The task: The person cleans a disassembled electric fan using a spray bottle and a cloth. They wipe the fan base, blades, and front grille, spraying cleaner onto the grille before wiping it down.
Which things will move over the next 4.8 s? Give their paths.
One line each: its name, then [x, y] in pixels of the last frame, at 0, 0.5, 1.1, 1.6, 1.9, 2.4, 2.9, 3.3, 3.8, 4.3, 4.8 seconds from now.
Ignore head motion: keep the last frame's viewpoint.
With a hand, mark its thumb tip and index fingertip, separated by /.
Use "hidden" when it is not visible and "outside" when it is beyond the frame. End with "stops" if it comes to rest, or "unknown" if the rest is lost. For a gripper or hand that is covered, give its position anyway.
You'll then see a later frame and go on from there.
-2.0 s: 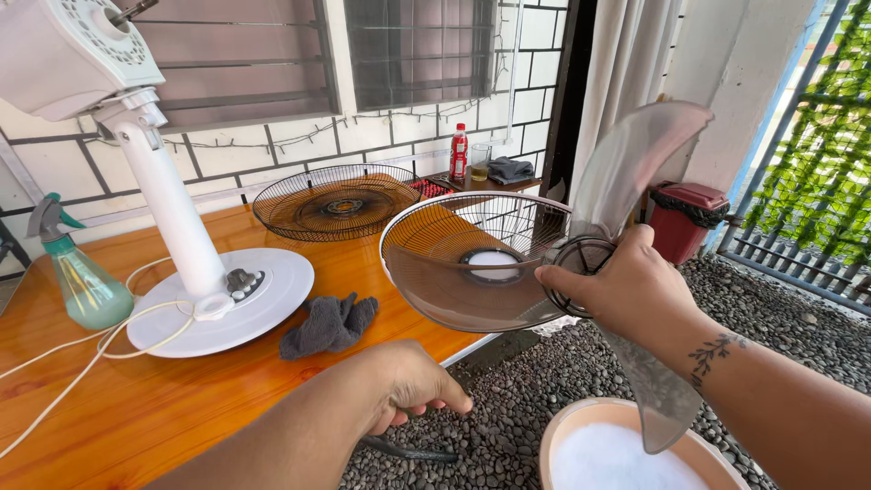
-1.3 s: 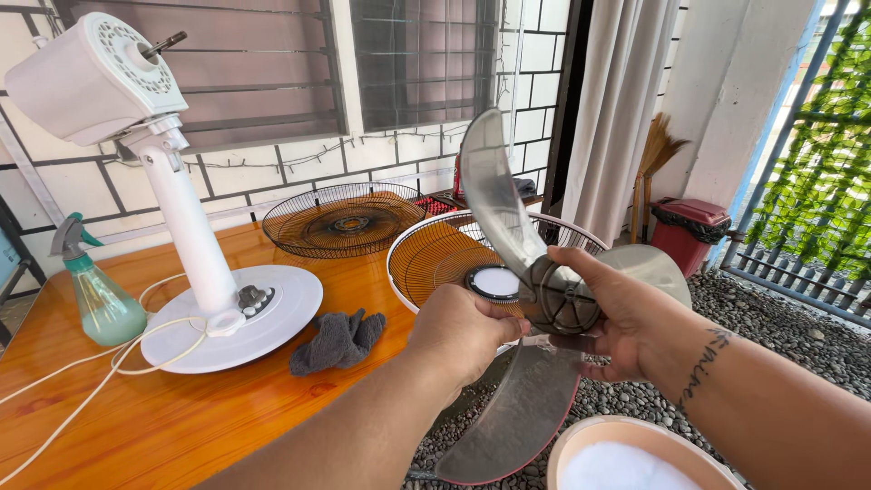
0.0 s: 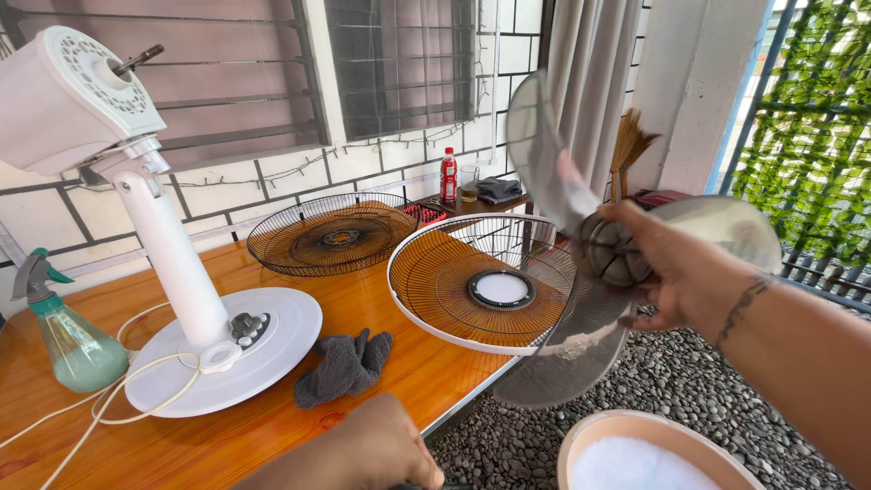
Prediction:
translucent gray fan blade: [612, 250] [632, 262] [636, 284] [580, 314] [534, 323] [576, 277] [555, 260] [589, 236] [645, 202] [615, 246] [599, 268]
left hand: [441, 474]/[434, 464] [484, 418]/[467, 413] [515, 424]/[491, 428] [556, 333]/[520, 298] [526, 319]/[502, 318] [528, 305]/[507, 301] [535, 323]/[530, 325] [527, 409]/[517, 408] [510, 368]/[513, 382] [569, 359]/[572, 372] [502, 464]/[484, 437]
right hand: [597, 212]/[606, 251] [622, 224]/[625, 260] [657, 241]/[627, 291] [595, 274]/[563, 325] [560, 300]/[580, 356] [598, 272]/[580, 291] [583, 253]/[557, 270] [614, 234]/[589, 248] [669, 200]/[649, 218] [643, 242]/[624, 262] [622, 262]/[611, 278]

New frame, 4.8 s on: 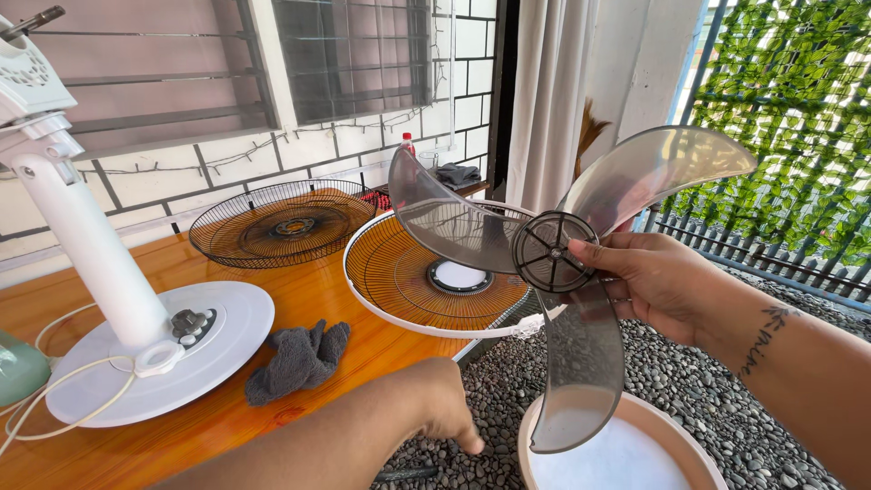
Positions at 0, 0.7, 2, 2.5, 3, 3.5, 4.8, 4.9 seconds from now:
translucent gray fan blade: [557, 252] [507, 270] [649, 317] [697, 355] [703, 408] [690, 297] [662, 369] [656, 372]
dark gray cloth: [298, 362] [309, 348] [505, 271] [658, 454] outside [520, 388] [702, 471] [650, 470]
left hand: [466, 455]/[448, 429] [323, 392]/[317, 363] [474, 267]/[447, 209] [588, 380]/[581, 330] outside/[506, 454] [473, 293]/[502, 336] [586, 426]/[575, 345] [572, 410]/[542, 374]
right hand: [579, 244]/[568, 261] [522, 254]/[505, 270] [685, 332]/[616, 304] [745, 372]/[647, 334] [750, 421]/[628, 376] [717, 314]/[648, 282] [704, 392]/[606, 342] [697, 396]/[604, 345]

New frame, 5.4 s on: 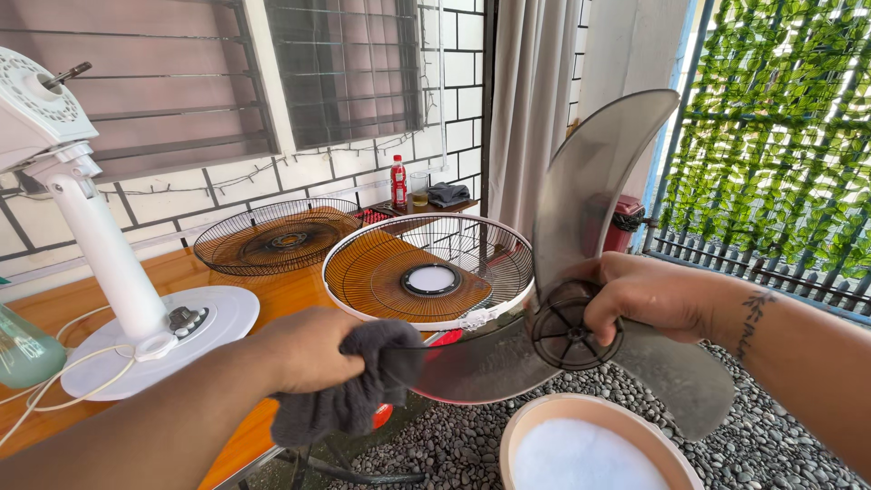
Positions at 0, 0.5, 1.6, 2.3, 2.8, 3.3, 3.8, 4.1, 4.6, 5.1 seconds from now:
translucent gray fan blade: [574, 327] [546, 342] [540, 301] [539, 324] [546, 400] [524, 355] [512, 364] [509, 272] [590, 250] [530, 193]
dark gray cloth: [347, 388] [468, 373] [484, 274] [484, 331] [476, 291] [478, 286] [474, 256] [464, 227] [396, 297] [489, 315]
left hand: [360, 366]/[373, 345] [514, 404]/[465, 315] [553, 301]/[532, 263] [509, 312]/[494, 299] [493, 251]/[485, 231] [489, 290]/[478, 291] [487, 236]/[481, 214] [480, 217]/[468, 205] [399, 238]/[432, 256] [497, 241]/[461, 247]
right hand: [593, 333]/[548, 314] [571, 341]/[525, 354] [539, 249]/[500, 266] [516, 336]/[502, 322] [542, 413]/[522, 379] [501, 356]/[497, 326] [523, 378]/[525, 318] [543, 260]/[525, 322] [591, 245]/[574, 246] [558, 174]/[512, 183]

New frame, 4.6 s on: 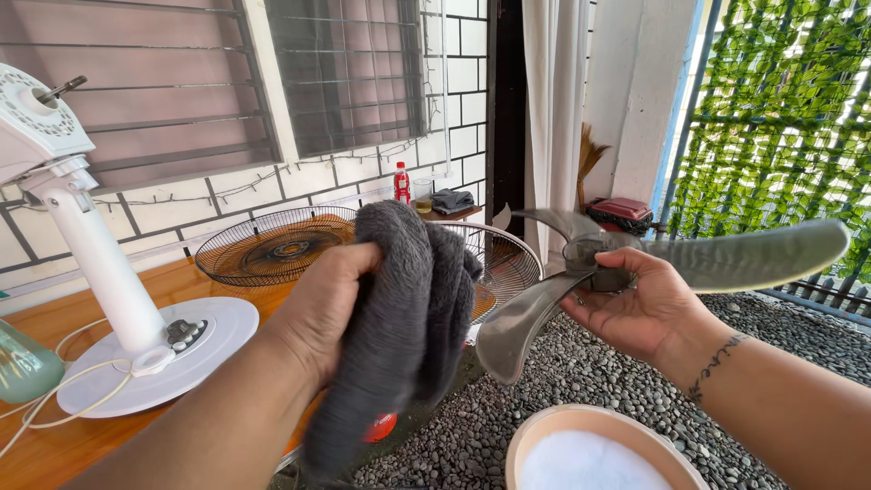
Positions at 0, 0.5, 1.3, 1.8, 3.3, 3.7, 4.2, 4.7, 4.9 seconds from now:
translucent gray fan blade: [599, 261] [537, 206] [523, 232] [526, 245] [543, 274] [519, 250] [519, 264] [513, 261] [499, 289]
dark gray cloth: [401, 313] [496, 329] [445, 347] [517, 385] [499, 276] [485, 346] [488, 348] [478, 242] [458, 316]
left hand: [404, 253]/[437, 271] [503, 254]/[467, 259] [467, 205]/[436, 183] [539, 314]/[536, 312] [514, 343]/[506, 253] [506, 286]/[487, 233] [500, 287]/[491, 264] [476, 277]/[475, 245] [465, 315]/[462, 272]
right hand: [599, 257]/[583, 258] [565, 187]/[518, 196] [545, 198]/[502, 216] [543, 210]/[517, 216] [555, 217]/[502, 262] [531, 197]/[496, 229] [531, 215]/[502, 234] [536, 211]/[486, 245] [508, 237]/[476, 280]

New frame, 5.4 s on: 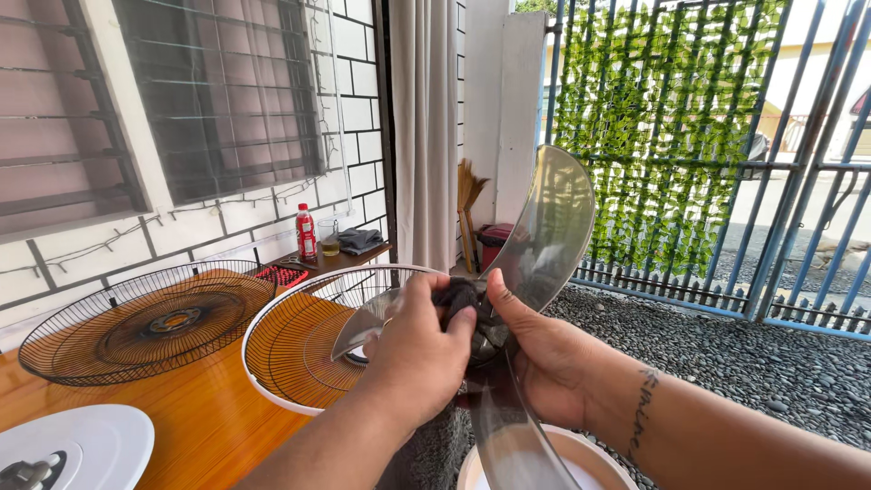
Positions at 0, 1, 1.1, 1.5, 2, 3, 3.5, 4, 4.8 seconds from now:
translucent gray fan blade: [482, 324] [533, 365] [540, 370] [559, 364] [578, 366] [608, 335] [601, 323] [605, 343] [602, 368]
dark gray cloth: [449, 361] [502, 453] [504, 459] [518, 433] [546, 427] [523, 404] [568, 270] [562, 482] [570, 435]
left hand: [468, 307]/[436, 279] [520, 394]/[497, 335] [519, 397]/[499, 346] [495, 319]/[478, 314] [560, 328]/[546, 309] [499, 290]/[506, 279] [613, 271]/[589, 254] [580, 364]/[566, 347] [570, 362]/[585, 354]
right hand: [498, 273]/[456, 312] [540, 301]/[508, 355] [545, 309]/[510, 364] [583, 301]/[517, 357] [597, 304]/[520, 331] [656, 268]/[559, 303] [651, 252]/[542, 289] [618, 275]/[523, 304] [626, 301]/[540, 314]

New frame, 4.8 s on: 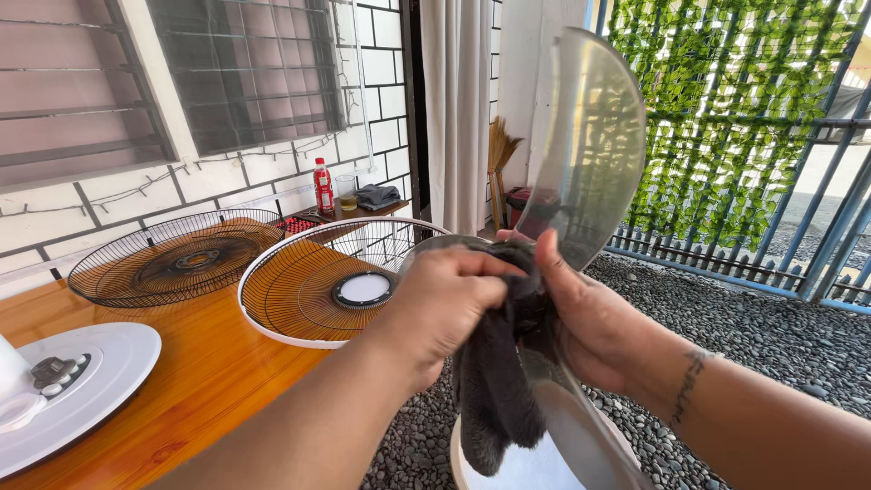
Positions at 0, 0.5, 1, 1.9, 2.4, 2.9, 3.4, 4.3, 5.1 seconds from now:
translucent gray fan blade: [536, 299] [561, 269] [547, 277] [591, 292] [562, 298] [508, 300] [507, 307] [549, 259] [558, 258]
dark gray cloth: [495, 354] [534, 276] [490, 397] [461, 237] [451, 309] [479, 363] [382, 201] [379, 258] [402, 240]
left hand: [502, 291]/[519, 285] [587, 317]/[543, 300] [552, 318]/[528, 307] [356, 115]/[467, 133] [455, 263]/[467, 272] [485, 271]/[482, 275] [302, 146]/[374, 143] [485, 255]/[460, 213] [388, 199]/[380, 190]
right hand: [552, 233]/[492, 252] [575, 210]/[501, 256] [550, 224]/[483, 261] [599, 260]/[574, 270] [559, 272]/[540, 277] [490, 356]/[501, 259] [487, 365]/[496, 267] [528, 317]/[540, 215] [527, 310]/[557, 202]

